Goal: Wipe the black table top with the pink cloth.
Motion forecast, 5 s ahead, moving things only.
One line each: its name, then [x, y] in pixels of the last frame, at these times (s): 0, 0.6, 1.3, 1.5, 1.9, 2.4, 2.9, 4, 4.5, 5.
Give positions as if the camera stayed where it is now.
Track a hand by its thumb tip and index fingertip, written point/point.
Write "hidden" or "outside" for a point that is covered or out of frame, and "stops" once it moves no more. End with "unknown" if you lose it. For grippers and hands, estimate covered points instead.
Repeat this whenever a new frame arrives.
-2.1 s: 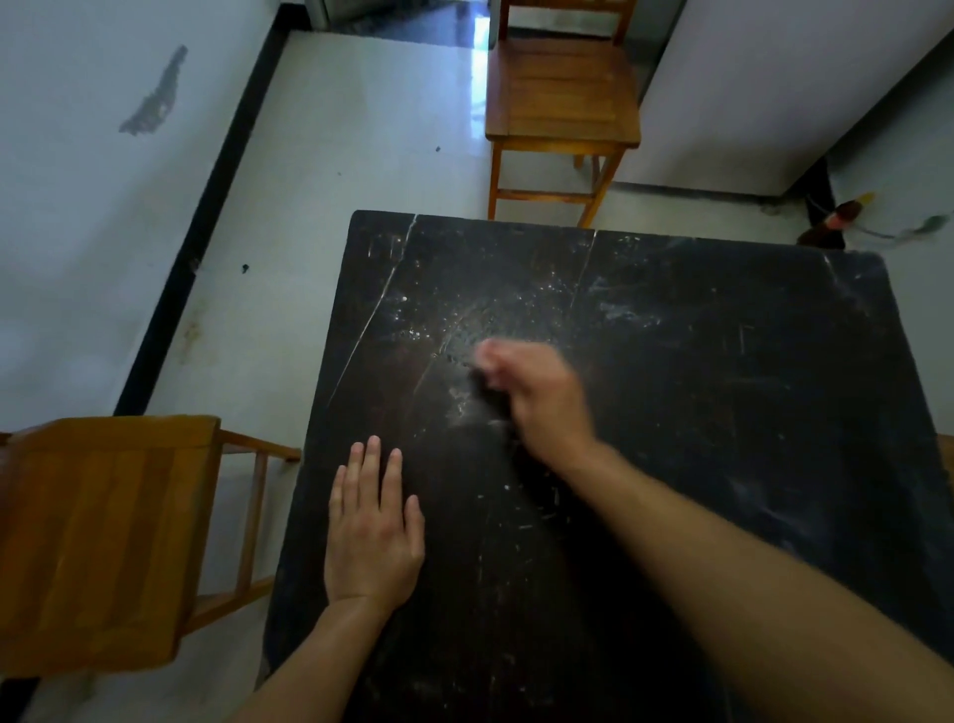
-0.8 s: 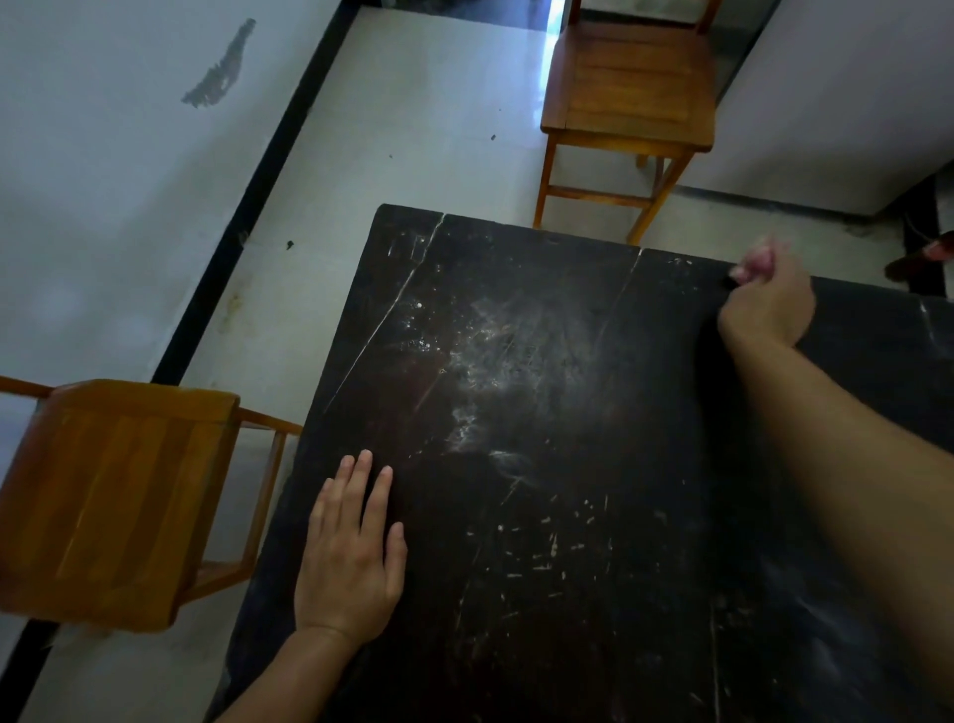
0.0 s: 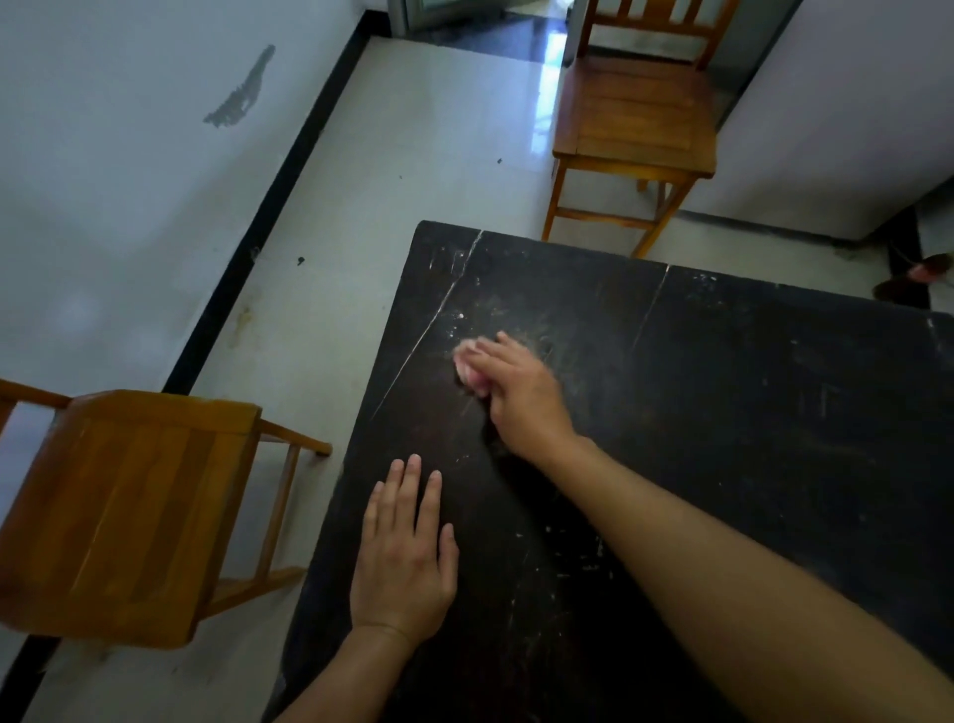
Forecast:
pink cloth: [471, 367] [495, 418] [354, 348] [455, 328] [345, 329] [393, 310] [472, 278] [686, 266] [512, 341] outside
left hand: [449, 530]/[432, 479] [368, 559]/[359, 500] [355, 566]/[351, 507] [356, 565]/[347, 503] [355, 565]/[349, 508] [396, 465]/[383, 420] [398, 466]/[383, 419] [394, 463]/[379, 416] [396, 459]/[380, 410] [372, 663]/[373, 594]
right hand: [493, 379]/[463, 352] [493, 456]/[525, 403] [363, 364]/[353, 321] [459, 348]/[465, 309] [357, 346]/[342, 312] [411, 338]/[397, 286] [484, 308]/[471, 269] [686, 283]/[683, 269] [535, 372]/[506, 326] outside/[445, 722]

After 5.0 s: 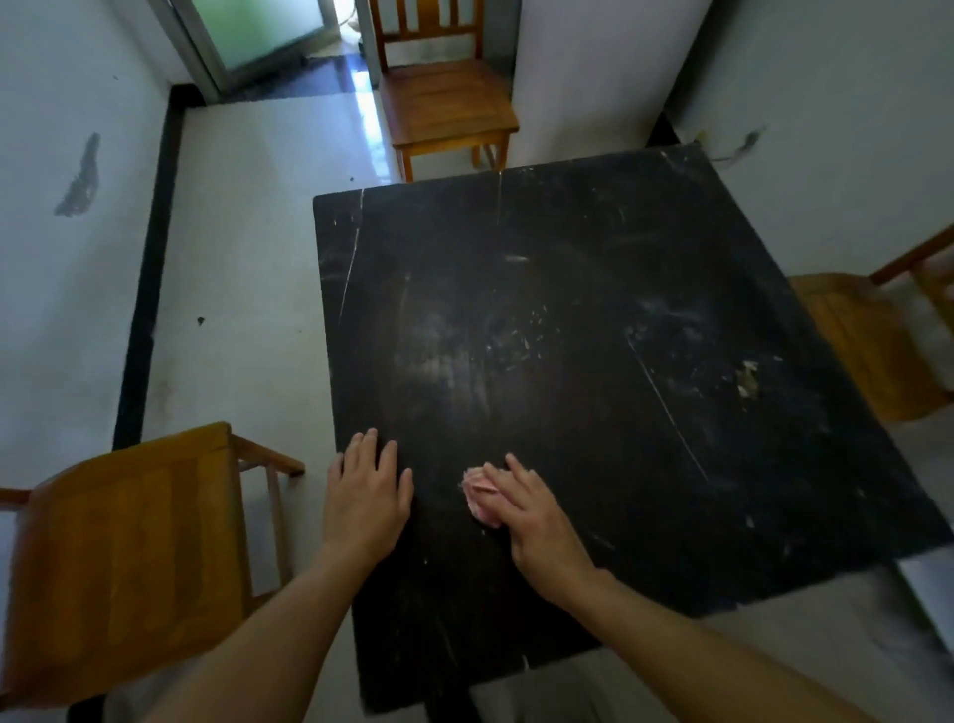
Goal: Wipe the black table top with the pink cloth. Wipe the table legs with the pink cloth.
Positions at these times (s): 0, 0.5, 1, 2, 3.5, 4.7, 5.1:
pink cloth: [480, 496] outside outside outside [782, 528] [766, 527] [741, 540]
left hand: [410, 469]/[392, 437] [546, 658]/[539, 619] outside outside [767, 546]/[742, 532] [778, 548]/[764, 541] [777, 547]/[764, 542]
right hand: [521, 524]/[473, 479] outside outside outside [789, 532]/[770, 528] [773, 526]/[759, 515] [741, 543]/[740, 527]

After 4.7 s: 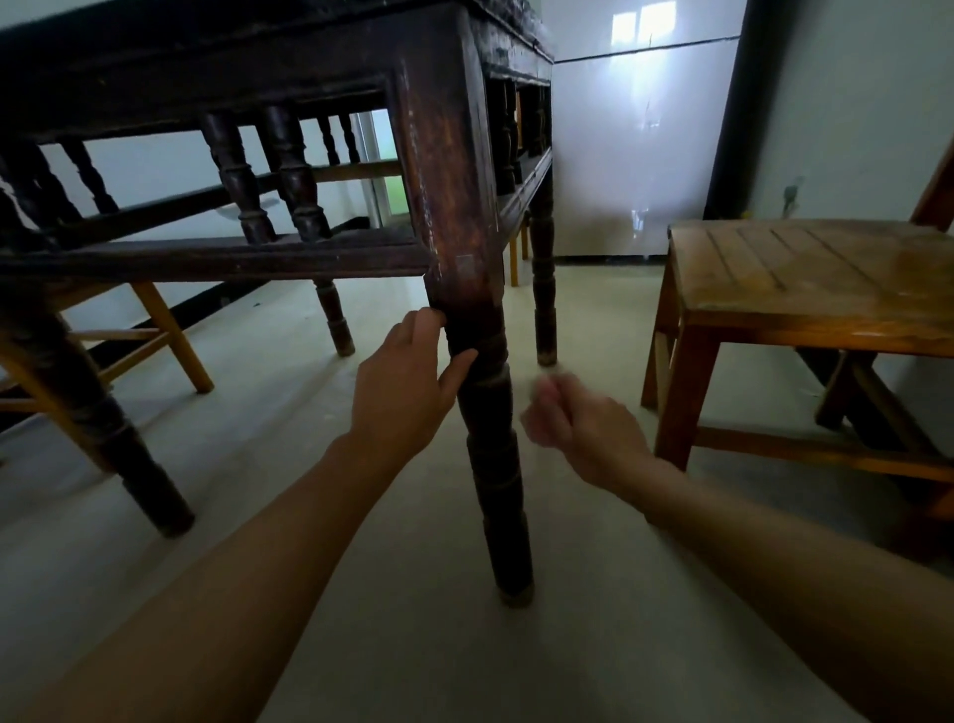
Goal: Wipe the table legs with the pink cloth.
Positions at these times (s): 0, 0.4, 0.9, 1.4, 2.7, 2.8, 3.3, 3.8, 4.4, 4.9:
pink cloth: [543, 411] [522, 468] [530, 473] [510, 483] [523, 429] [532, 498] [530, 523] [536, 548] [558, 580] [554, 556]
left hand: [472, 347]/[444, 321] [470, 344]/[442, 322] [468, 346]/[447, 331] [470, 344]/[449, 331] [499, 422]/[458, 364] [493, 434]/[461, 367] [481, 435]/[475, 382] [480, 448]/[480, 385] stops
right hand: [538, 389]/[535, 388] [524, 479]/[518, 430] [524, 465]/[515, 460] [508, 477]/[504, 451] [527, 421]/[510, 427] [530, 485]/[516, 490] [526, 506]/[518, 522] [534, 532]/[525, 546] [547, 569]/[547, 578] [546, 559]/[541, 553]

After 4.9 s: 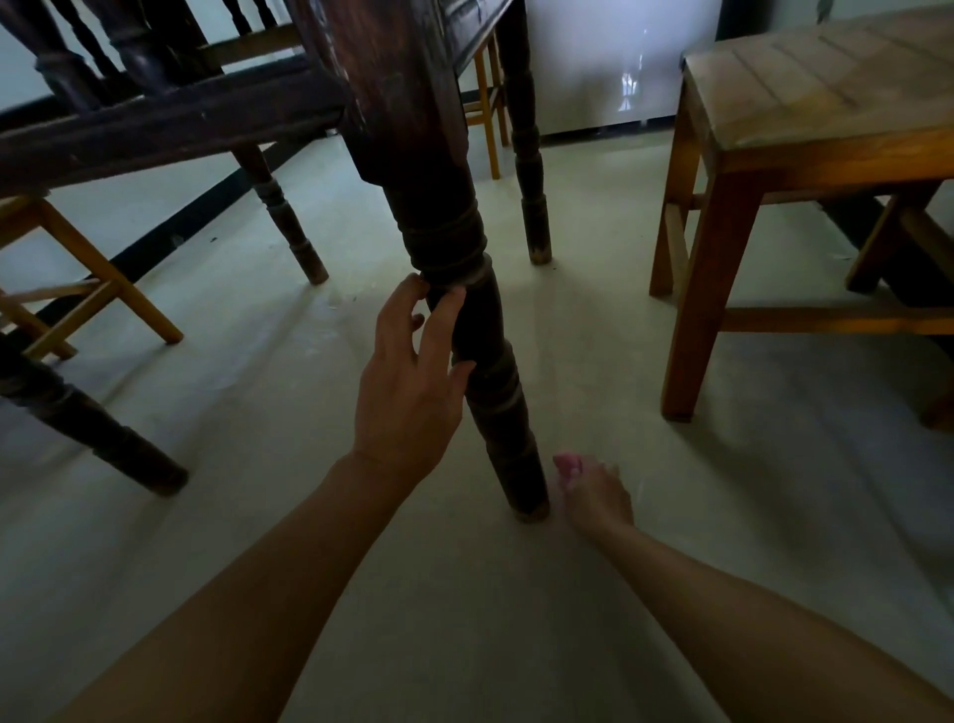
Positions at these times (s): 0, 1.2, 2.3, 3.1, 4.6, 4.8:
pink cloth: [568, 470] [308, 230] [487, 394] [482, 404] [474, 458] [497, 473]
left hand: [467, 364]/[450, 288] [291, 226]/[277, 225] [480, 400]/[482, 371] [475, 432]/[475, 403] [465, 480]/[457, 468] [508, 490]/[500, 460]
right hand: [560, 474]/[554, 467] [444, 225]/[459, 150] [486, 322]/[484, 245] [499, 326]/[491, 248] [501, 355]/[499, 295] [500, 361]/[495, 314]

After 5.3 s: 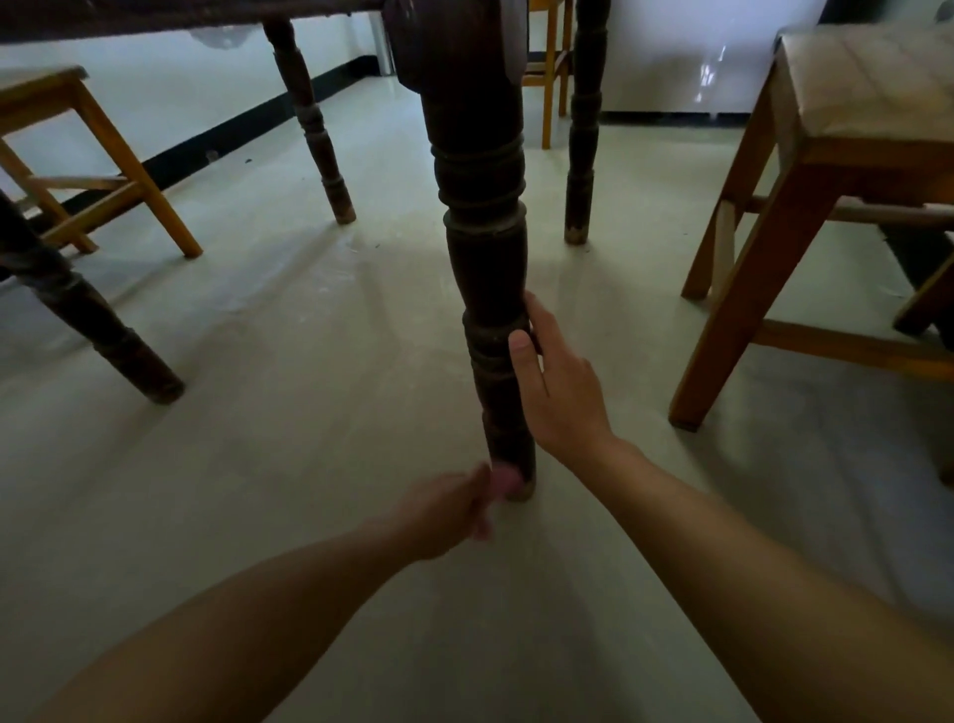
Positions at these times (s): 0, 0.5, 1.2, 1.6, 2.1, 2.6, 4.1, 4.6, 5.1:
pink cloth: [498, 490] [516, 520] [452, 498] [265, 652] hidden hidden outside outside outside
left hand: [485, 480]/[484, 492] [511, 536]/[516, 524] [442, 520]/[438, 507] [225, 722]/[224, 657] unknown
right hand: [516, 331]/[518, 280] [515, 330]/[518, 284] [523, 331]/[534, 290] [363, 565]/[392, 507] unknown

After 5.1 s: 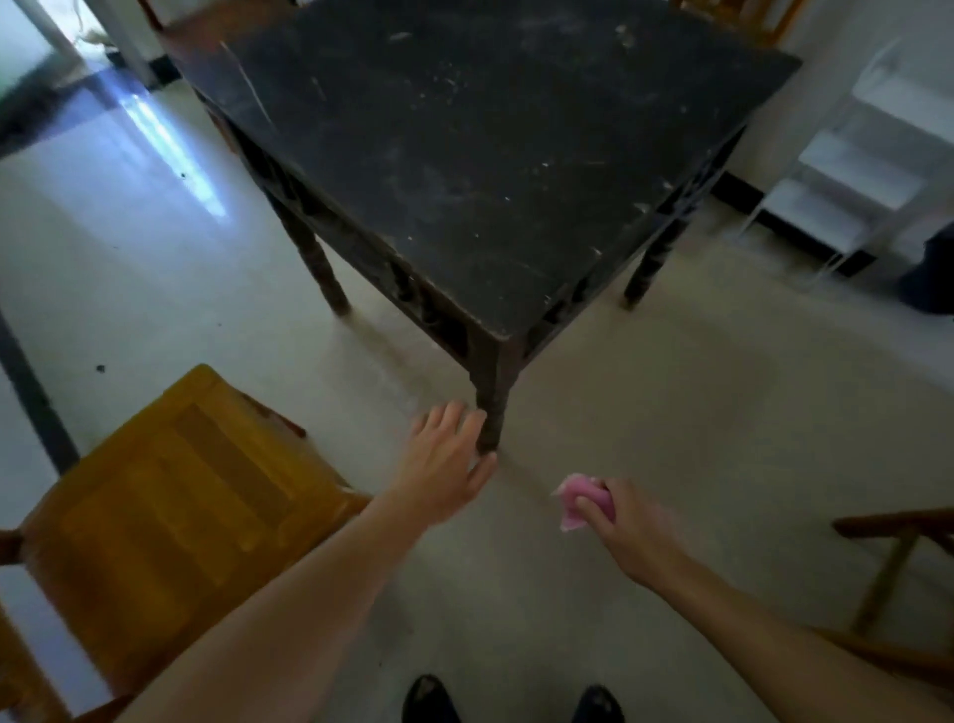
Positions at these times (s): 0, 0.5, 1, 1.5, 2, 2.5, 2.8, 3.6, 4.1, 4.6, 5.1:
pink cloth: [584, 501] [537, 400] [548, 418] [535, 422] [536, 419] [528, 414] [503, 459] [495, 456] [492, 463] [493, 478] [482, 483]
left hand: [496, 449]/[480, 408] [499, 389]/[469, 351] [495, 388]/[470, 354] [495, 391]/[469, 351] [489, 408]/[474, 381] [494, 413]/[478, 384] [497, 415]/[480, 386] [500, 424]/[476, 394] [496, 422]/[477, 391] [496, 424]/[480, 393] [494, 421]/[485, 395]
right hand: [581, 496]/[592, 496] [530, 399]/[538, 392] [546, 410]/[541, 407] [542, 414]/[533, 414] [541, 414]/[539, 409] [528, 410]/[527, 404] [508, 457]/[501, 457] [500, 455]/[492, 454] [491, 460]/[484, 459] [494, 470]/[489, 474] [490, 488]/[474, 483]

